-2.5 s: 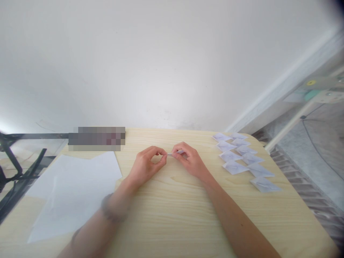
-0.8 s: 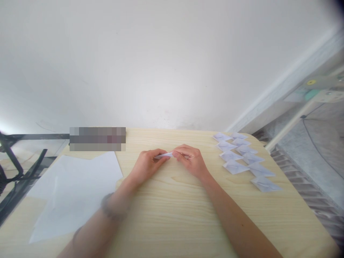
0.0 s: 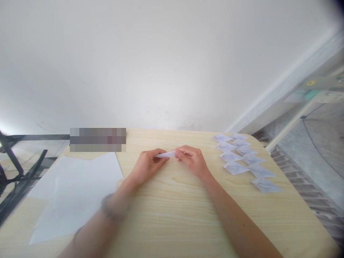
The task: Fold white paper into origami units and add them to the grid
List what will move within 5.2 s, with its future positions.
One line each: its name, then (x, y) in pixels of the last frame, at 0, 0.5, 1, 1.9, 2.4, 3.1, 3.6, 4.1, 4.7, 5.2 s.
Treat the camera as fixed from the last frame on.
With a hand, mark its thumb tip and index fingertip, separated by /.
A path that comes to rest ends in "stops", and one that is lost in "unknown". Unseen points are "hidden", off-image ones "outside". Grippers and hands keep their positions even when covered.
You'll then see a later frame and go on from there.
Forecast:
left hand: (168, 158)/(170, 157) (167, 154)/(172, 155) (171, 160)/(173, 151) (169, 158)/(172, 154) (167, 152)/(171, 152) (171, 157)/(171, 152) (170, 157)/(168, 149) (168, 154)/(170, 151) (167, 153)/(167, 152) (169, 158)/(170, 156)
right hand: (178, 153)/(174, 157) (179, 151)/(175, 150) (175, 158)/(172, 149) (177, 156)/(173, 152) (176, 158)/(174, 156) (174, 158)/(172, 156) (176, 156)/(174, 152) (174, 155)/(172, 154) stops

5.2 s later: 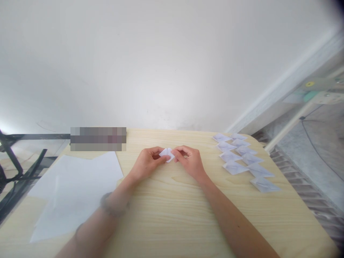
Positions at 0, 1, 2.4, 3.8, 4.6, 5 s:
left hand: (170, 157)/(170, 156) (167, 158)/(168, 151) (165, 158)/(166, 153) (164, 155)/(162, 157) (165, 156)/(162, 154) (165, 155)/(164, 150)
right hand: (174, 152)/(173, 154) (172, 157)/(169, 151) (172, 159)/(168, 151) (172, 157)/(173, 154) stops

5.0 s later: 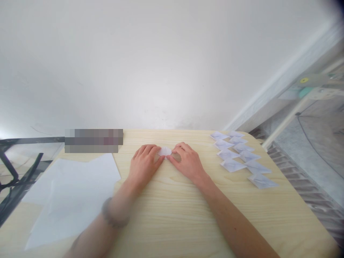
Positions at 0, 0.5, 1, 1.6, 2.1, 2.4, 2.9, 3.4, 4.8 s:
left hand: (162, 156)/(162, 150) (163, 156)/(163, 151) (162, 155)/(161, 152) (164, 155)/(163, 149) (166, 155)/(166, 153) (166, 156)/(166, 157) (165, 154)/(166, 153) (164, 154)/(164, 155) (165, 154)/(167, 153)
right hand: (170, 156)/(171, 153) (168, 158)/(168, 154) (169, 157)/(169, 155) (169, 156)/(168, 151) (173, 154)/(171, 157) (172, 156)/(170, 160) (172, 155)/(171, 158) (171, 157)/(170, 160) (173, 154)/(172, 158)

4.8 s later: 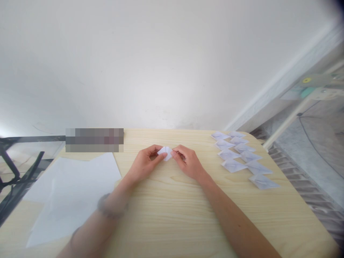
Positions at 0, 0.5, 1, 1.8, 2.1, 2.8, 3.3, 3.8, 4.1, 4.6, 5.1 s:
folded white paper boat: (166, 153) (165, 157) (166, 154) (167, 159) (167, 159) (167, 158) (168, 156) (167, 157) (167, 157) (167, 150) (168, 146)
left hand: (166, 154)/(167, 152) (163, 152)/(165, 155) (167, 158)/(168, 158) (168, 156)/(170, 154) (168, 155)/(168, 156) (166, 153)/(167, 153) (169, 156)/(170, 154) (167, 157)/(167, 154) (166, 154)/(166, 153) (160, 147)/(161, 146) (156, 144)/(157, 146)
right hand: (174, 153)/(172, 157) (172, 157)/(171, 160) (173, 154)/(173, 160) (173, 156)/(170, 157) (172, 156)/(170, 159) (173, 153)/(170, 155) (173, 154)/(171, 156) (171, 155)/(169, 156) (173, 154)/(170, 155) (179, 149)/(174, 149) (184, 144)/(178, 144)

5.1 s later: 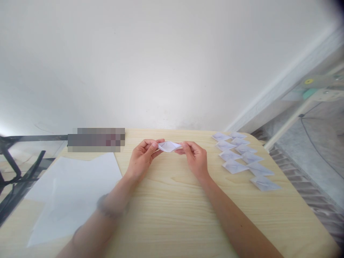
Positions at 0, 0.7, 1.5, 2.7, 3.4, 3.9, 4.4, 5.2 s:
folded white paper boat: (169, 146) (169, 152) (169, 153) (169, 152) (170, 154) (165, 157) (166, 155) (169, 153)
left hand: (157, 144)/(158, 146) (168, 160)/(170, 157) (163, 157)/(167, 157) (163, 152)/(165, 147) (165, 157)/(168, 154) (164, 159)/(167, 158) (163, 157)/(165, 157) (164, 153)/(164, 153)
right hand: (185, 145)/(179, 144) (180, 149)/(176, 149) (173, 160)/(170, 153) (176, 152)/(175, 151) (172, 158)/(168, 155) (172, 159)/(167, 159) (172, 157)/(169, 157) (176, 152)/(173, 153)

